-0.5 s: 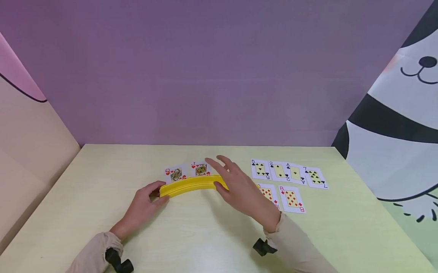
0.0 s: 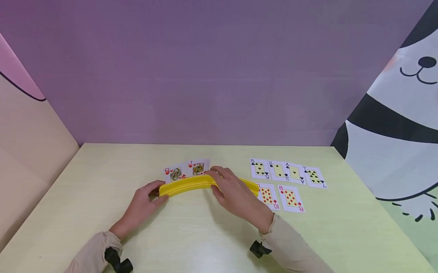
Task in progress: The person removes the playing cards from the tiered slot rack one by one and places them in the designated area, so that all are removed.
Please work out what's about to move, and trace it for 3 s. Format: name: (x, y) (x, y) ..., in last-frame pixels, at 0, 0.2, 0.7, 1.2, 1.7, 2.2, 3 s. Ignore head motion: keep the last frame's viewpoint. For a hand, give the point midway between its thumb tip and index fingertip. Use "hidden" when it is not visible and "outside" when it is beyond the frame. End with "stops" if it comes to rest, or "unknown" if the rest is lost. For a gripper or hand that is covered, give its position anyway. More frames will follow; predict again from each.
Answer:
jack of hearts playing card: (198, 168) (198, 168) (197, 171) (198, 167) (210, 166) (211, 167) hidden
right hand: (218, 179) (219, 176) (217, 179) (217, 177) (223, 171) (225, 170) unknown

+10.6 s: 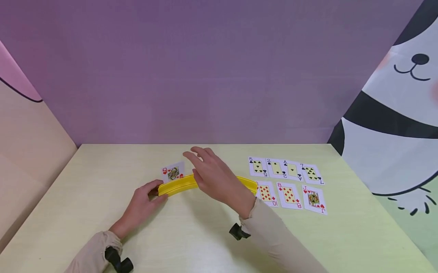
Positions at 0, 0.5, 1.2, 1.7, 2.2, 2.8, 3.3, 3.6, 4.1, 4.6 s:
queen of hearts playing card: (174, 173) (174, 174) (172, 179) (173, 179) (178, 177) (180, 180) (184, 183) (188, 187) (201, 192) (215, 192)
right hand: (199, 163) (193, 172) (192, 179) (193, 178) (194, 177) (197, 175) (201, 179) (205, 183) (216, 188) (230, 186)

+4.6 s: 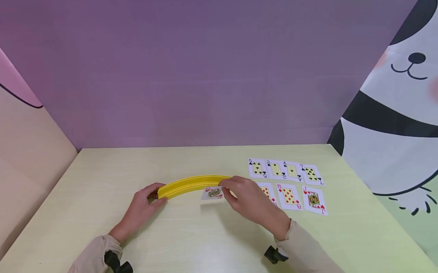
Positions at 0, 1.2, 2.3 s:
queen of hearts playing card: (214, 193) (254, 198) hidden
right hand: (230, 188) (266, 190) unknown

